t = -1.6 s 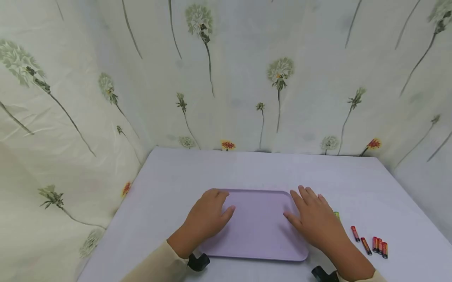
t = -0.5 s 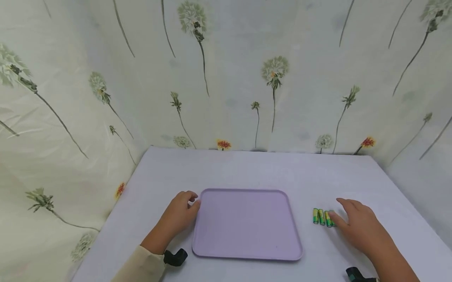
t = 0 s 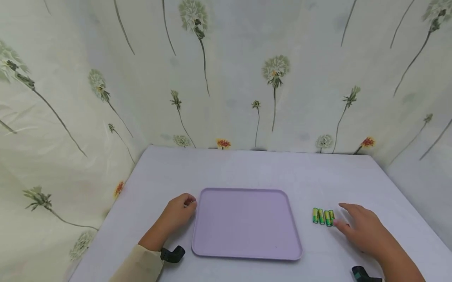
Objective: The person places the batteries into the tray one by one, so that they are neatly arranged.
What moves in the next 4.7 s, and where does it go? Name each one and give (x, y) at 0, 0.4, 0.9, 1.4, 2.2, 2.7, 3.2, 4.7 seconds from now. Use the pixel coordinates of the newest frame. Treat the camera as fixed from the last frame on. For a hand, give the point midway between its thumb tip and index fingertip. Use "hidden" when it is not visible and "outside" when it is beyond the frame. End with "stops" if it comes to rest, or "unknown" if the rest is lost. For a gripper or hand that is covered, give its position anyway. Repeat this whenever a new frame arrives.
green and yellow battery: (332, 216) (332, 216) (332, 216) (331, 220) (335, 215) (327, 211) (310, 208) (280, 200)
right hand: (339, 210) (330, 217) (332, 218) (334, 218) (337, 212) (328, 209) (313, 205) (285, 198)

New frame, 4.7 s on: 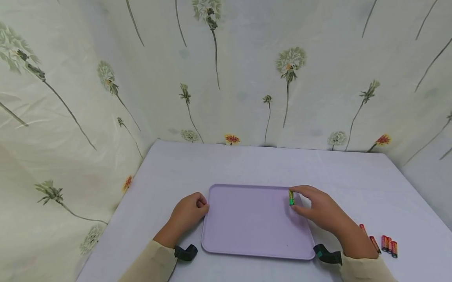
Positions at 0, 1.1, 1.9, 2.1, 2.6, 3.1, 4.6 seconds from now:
green and yellow battery: (292, 198) (263, 196) (242, 200) (238, 201) (230, 202) (222, 204) (210, 209)
right hand: (297, 196) (269, 194) (249, 198) (245, 199) (237, 201) (230, 202) (218, 207)

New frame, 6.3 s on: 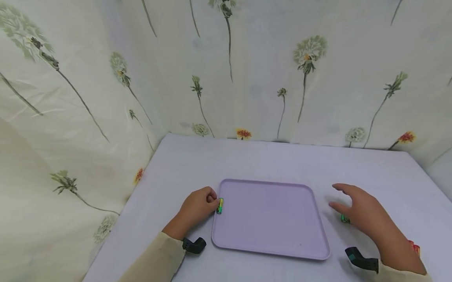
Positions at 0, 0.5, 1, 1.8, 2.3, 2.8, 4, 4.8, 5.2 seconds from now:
green and yellow battery: (357, 217) (357, 217) (357, 217) (357, 218) (357, 217) (358, 216) (340, 203) (326, 201) (320, 200)
right hand: (335, 195) (353, 206) (354, 215) (356, 215) (358, 216) (359, 213) (342, 198) (329, 197) (323, 196)

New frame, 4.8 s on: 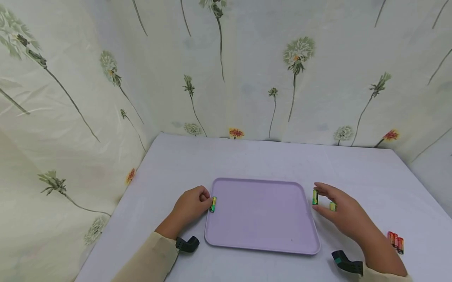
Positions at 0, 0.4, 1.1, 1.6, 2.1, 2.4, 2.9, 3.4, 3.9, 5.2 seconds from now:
green and yellow battery: (315, 197) (309, 196) (299, 194) (292, 193) (285, 190) (279, 188) (273, 186) (269, 187) (263, 187) (245, 183)
right hand: (319, 193) (313, 193) (304, 191) (297, 190) (290, 187) (285, 185) (278, 183) (274, 184) (269, 185) (251, 182)

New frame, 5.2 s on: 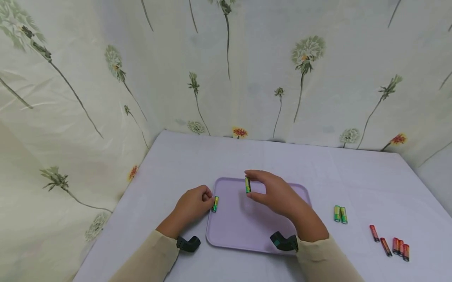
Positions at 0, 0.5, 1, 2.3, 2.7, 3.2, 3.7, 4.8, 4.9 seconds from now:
green and yellow battery: (248, 184) (239, 185) (230, 187) (225, 196) (222, 199) (219, 202) stops
right hand: (255, 183) (246, 183) (236, 185) (231, 193) (230, 197) (227, 199) (225, 201) stops

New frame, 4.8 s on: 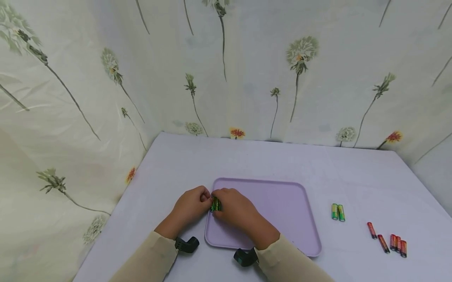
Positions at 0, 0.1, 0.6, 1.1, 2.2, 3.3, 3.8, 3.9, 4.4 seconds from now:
right hand: (223, 202) (222, 202) (226, 196) (233, 189) (286, 184) (314, 196) (319, 204) stops

